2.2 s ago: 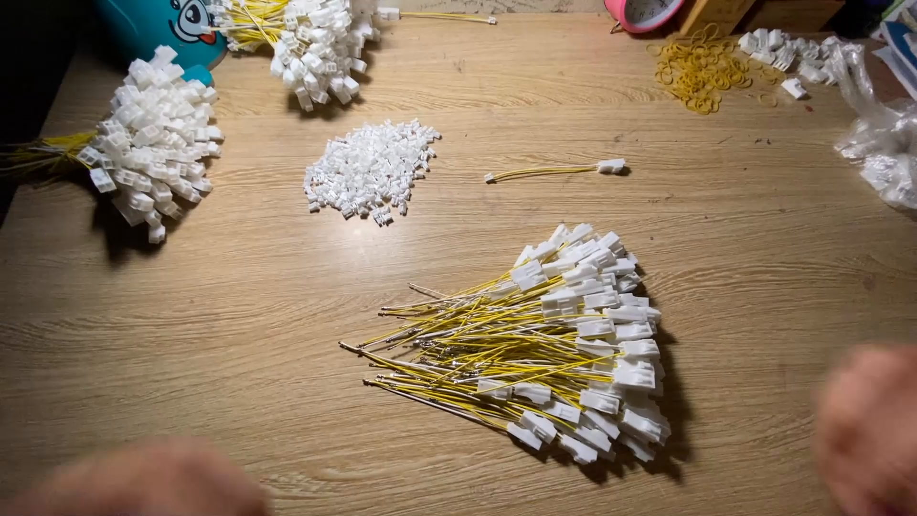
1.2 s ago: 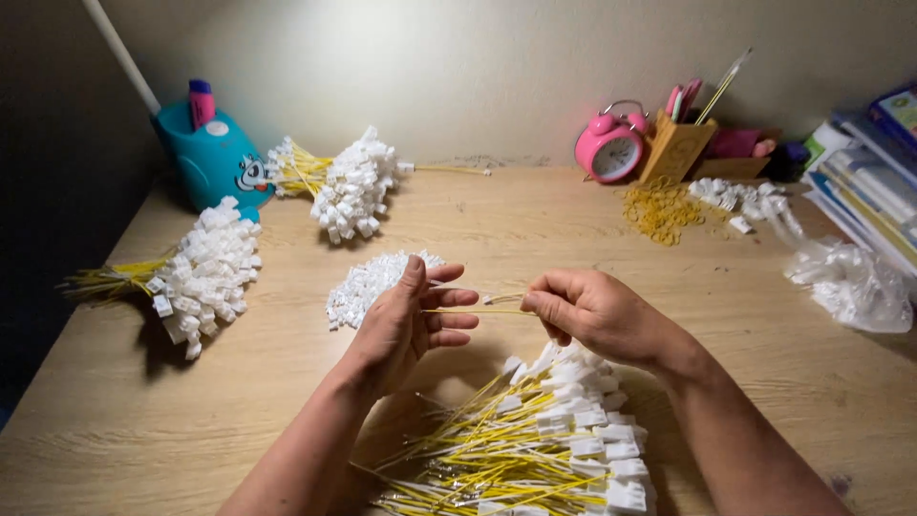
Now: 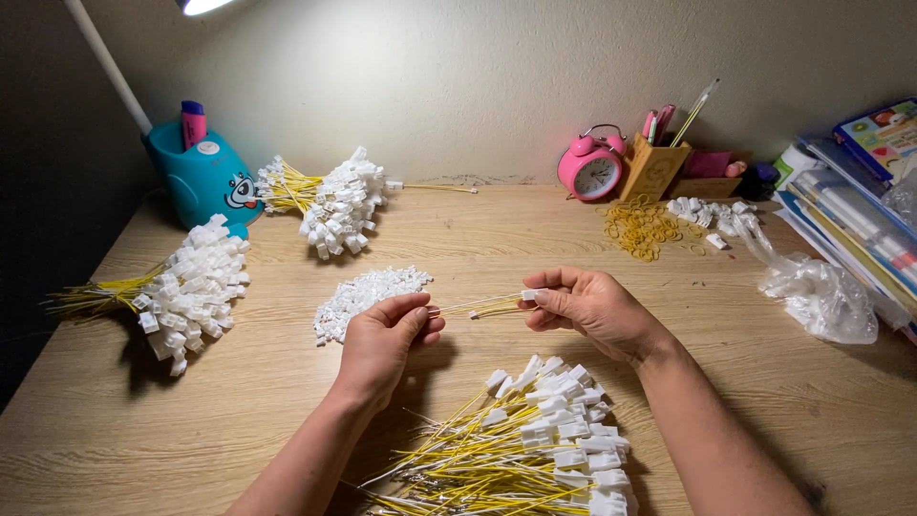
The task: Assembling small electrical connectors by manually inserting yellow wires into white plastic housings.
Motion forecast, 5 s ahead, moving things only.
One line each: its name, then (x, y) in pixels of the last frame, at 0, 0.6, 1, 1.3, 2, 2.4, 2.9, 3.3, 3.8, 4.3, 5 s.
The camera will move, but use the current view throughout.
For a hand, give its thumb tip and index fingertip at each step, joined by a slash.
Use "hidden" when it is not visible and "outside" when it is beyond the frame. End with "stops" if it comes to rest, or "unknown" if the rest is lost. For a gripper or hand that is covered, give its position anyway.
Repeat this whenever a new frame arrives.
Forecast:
yellow and white wire pair with white plug: (484, 302) (485, 308) (481, 326) (480, 333) (491, 354) (501, 337) (493, 340) (503, 317) (490, 334) stops
left hand: (425, 310)/(427, 296) (425, 309)/(429, 295) (458, 329)/(462, 308) (448, 320)/(448, 293) (404, 331)/(402, 325) (407, 323)/(406, 314) (410, 314)/(409, 312) (448, 308)/(454, 300) (446, 307)/(455, 305) (453, 312)/(462, 315) (456, 315)/(465, 320)
right hand: (538, 295)/(527, 283) (533, 288)/(521, 285) (471, 329)/(466, 332) (482, 333)/(484, 340) (475, 358)/(483, 371) (490, 335)/(498, 346) (482, 337)/(492, 348) (493, 314)/(495, 314) (481, 334)/(484, 335) (486, 336)/(488, 338) (486, 336)/(488, 342)

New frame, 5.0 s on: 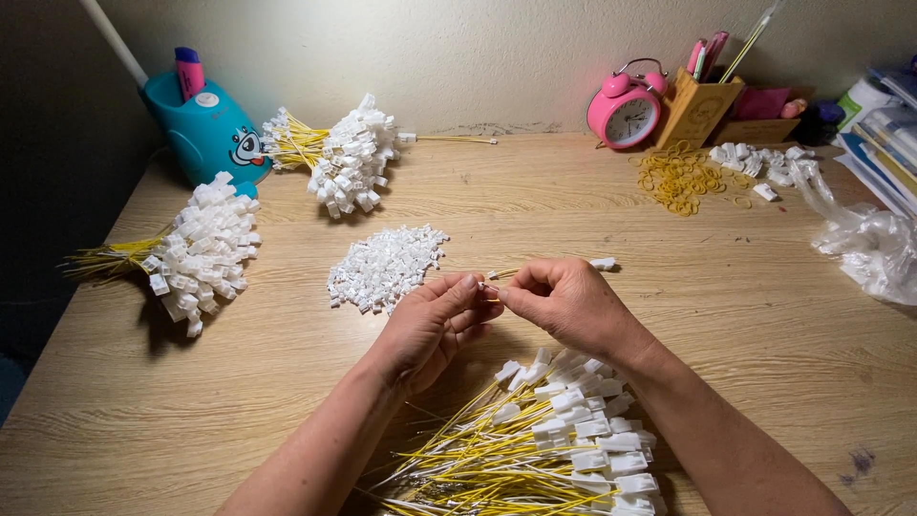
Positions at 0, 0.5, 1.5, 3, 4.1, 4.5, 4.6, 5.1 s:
yellow and white wire pair with white plug: (513, 298) (513, 297) (512, 302) (521, 295) (525, 280) (519, 278) (521, 278) (533, 275)
left hand: (473, 276)/(483, 281) (471, 275)/(481, 281) (479, 285)/(478, 274) (481, 290)/(488, 283) (493, 277)/(489, 254) (477, 268)/(473, 253) stops
right hand: (506, 298)/(508, 305) (507, 296)/(508, 304) (499, 303)/(496, 302) (512, 295)/(514, 298) (507, 284)/(506, 283) (497, 282)/(495, 277) (498, 277)/(497, 275) (505, 272)/(507, 273)

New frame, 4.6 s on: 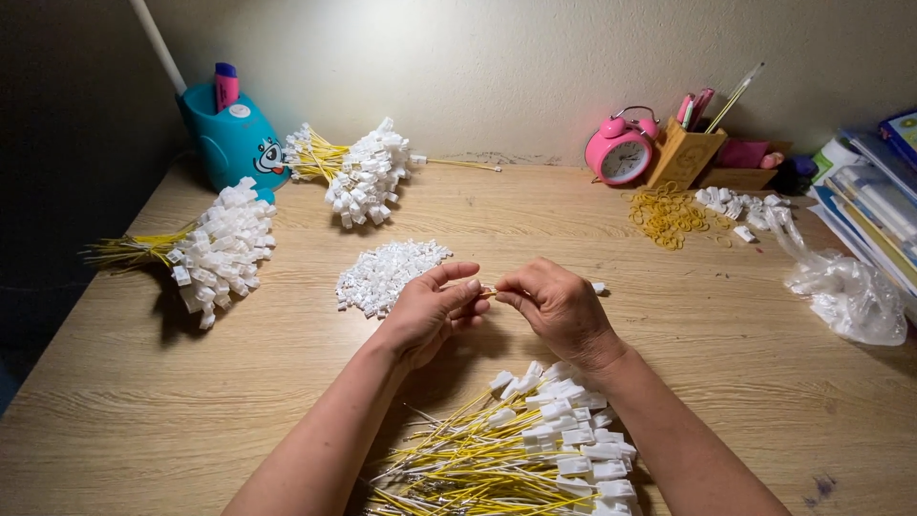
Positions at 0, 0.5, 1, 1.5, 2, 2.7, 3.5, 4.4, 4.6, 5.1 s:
yellow and white wire pair with white plug: (519, 295) (529, 290) (538, 294) (537, 295) (543, 294) (542, 294) (549, 297) (545, 299) (530, 296) (530, 296)
right hand: (498, 292)/(498, 290) (505, 288)/(506, 289) (502, 285)/(512, 287) (505, 286)/(512, 290) (508, 290)/(519, 295) (503, 291)/(510, 294) (503, 293)/(513, 300) (509, 295)/(512, 287) (500, 345)/(501, 343) (505, 347)/(505, 344)

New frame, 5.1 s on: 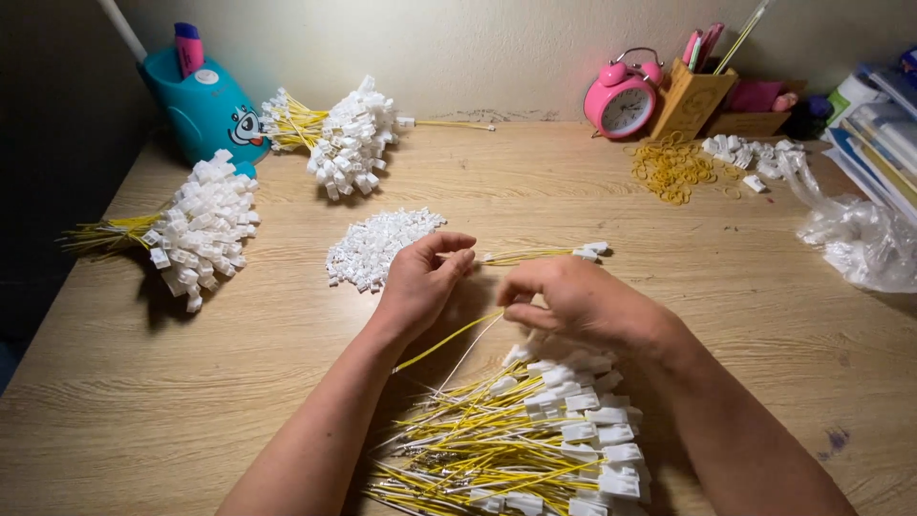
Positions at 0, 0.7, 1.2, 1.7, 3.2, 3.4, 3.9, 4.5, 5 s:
yellow and white wire pair with white plug: (466, 333) (522, 244) (512, 264) (511, 268) (520, 279) (521, 280) (519, 283) (518, 284) (515, 261)
left hand: (468, 254)/(474, 241) (440, 227)/(457, 235) (454, 250)/(463, 241) (491, 272)/(497, 245) (403, 272)/(408, 264) (409, 272)/(411, 266) (413, 278)/(410, 271) (408, 283)/(408, 279) (465, 242)/(472, 228)
right hand: (505, 314)/(505, 310) (546, 254)/(548, 242) (555, 283)/(556, 265) (503, 268)/(502, 269) (507, 270)/(508, 272) (507, 271)/(508, 273) (506, 273)/(506, 274) (505, 274)/(505, 276) (507, 262)/(504, 260)

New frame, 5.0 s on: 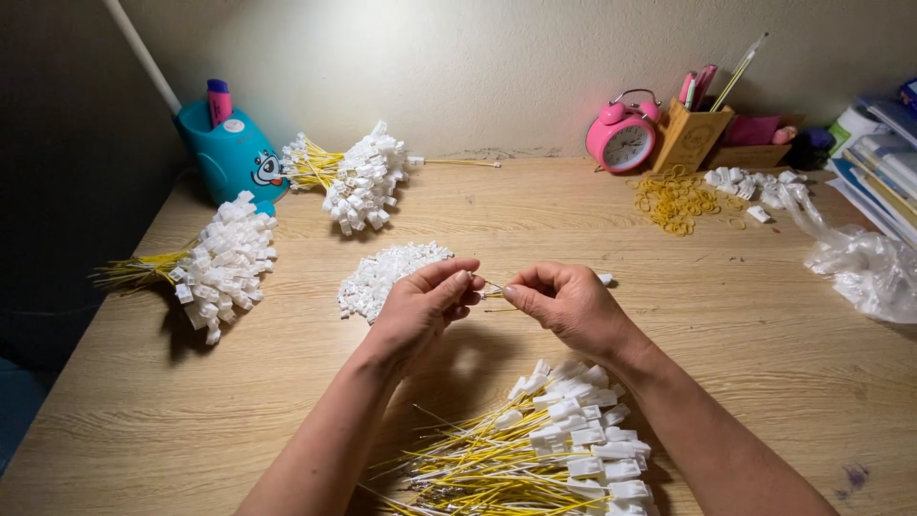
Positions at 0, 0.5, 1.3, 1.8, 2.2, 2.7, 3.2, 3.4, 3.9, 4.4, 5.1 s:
yellow and white wire pair with white plug: (516, 294) (523, 294) (526, 300) (524, 301) (527, 301) (529, 295) (537, 301) (540, 302) (539, 302) (539, 304) (541, 311)
small white connector housing: (471, 275) (481, 280) (489, 291) (497, 297) (499, 298) (485, 291) (486, 294) (488, 296) (487, 300) (490, 304) (490, 311)
left hand: (468, 276)/(474, 262) (476, 278)/(482, 271) (487, 288)/(491, 284) (493, 296)/(495, 290) (495, 296)/(496, 289) (478, 287)/(476, 275) (482, 292)/(479, 275) (484, 295)/(483, 276) (486, 300)/(483, 278) (488, 303)/(481, 278) (491, 308)/(487, 282)
right hand: (509, 295)/(506, 292) (510, 293)/(509, 296) (514, 301)/(517, 309) (514, 302)/(515, 306) (512, 298)/(512, 300) (504, 294)/(504, 295) (508, 300)/(523, 308) (511, 304)/(526, 311) (515, 306)/(527, 311) (518, 308)/(527, 311) (517, 317)/(527, 319)

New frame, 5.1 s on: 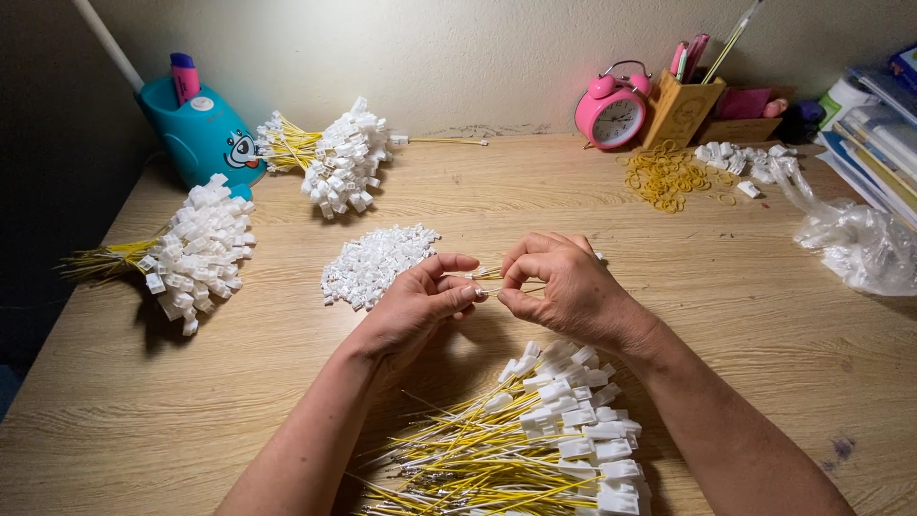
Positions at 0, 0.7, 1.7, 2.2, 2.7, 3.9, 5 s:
yellow and white wire pair with white plug: (530, 291) (519, 286) (518, 284) (526, 292) (524, 295) (527, 283) (541, 261)
small white connector housing: (479, 292) (475, 285) (477, 281) (484, 291) (486, 294) (480, 284) (487, 255)
right hand: (506, 298)/(516, 300) (502, 291)/(502, 289) (495, 290)/(496, 278) (497, 303)/(498, 301) (495, 303)/(494, 300) (504, 293)/(499, 287) (515, 376)/(511, 373)

